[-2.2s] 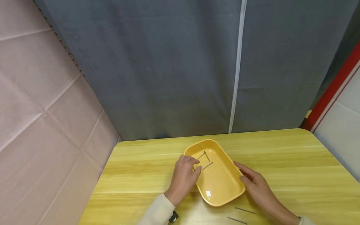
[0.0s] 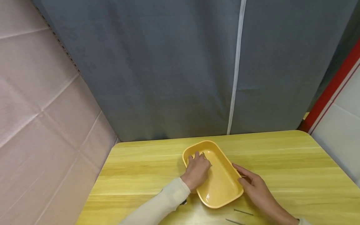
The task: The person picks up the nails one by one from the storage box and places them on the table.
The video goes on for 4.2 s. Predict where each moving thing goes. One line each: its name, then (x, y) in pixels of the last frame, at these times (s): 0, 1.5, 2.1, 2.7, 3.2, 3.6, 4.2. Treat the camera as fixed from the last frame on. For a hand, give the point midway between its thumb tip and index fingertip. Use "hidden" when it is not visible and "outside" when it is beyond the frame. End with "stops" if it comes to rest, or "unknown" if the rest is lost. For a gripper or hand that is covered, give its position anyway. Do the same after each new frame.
steel nail: (210, 166) (212, 169) (205, 174) (193, 183) (194, 199) (198, 209) (204, 214)
left hand: (208, 169) (210, 176) (204, 182) (192, 193) (192, 208) (194, 218) (200, 222)

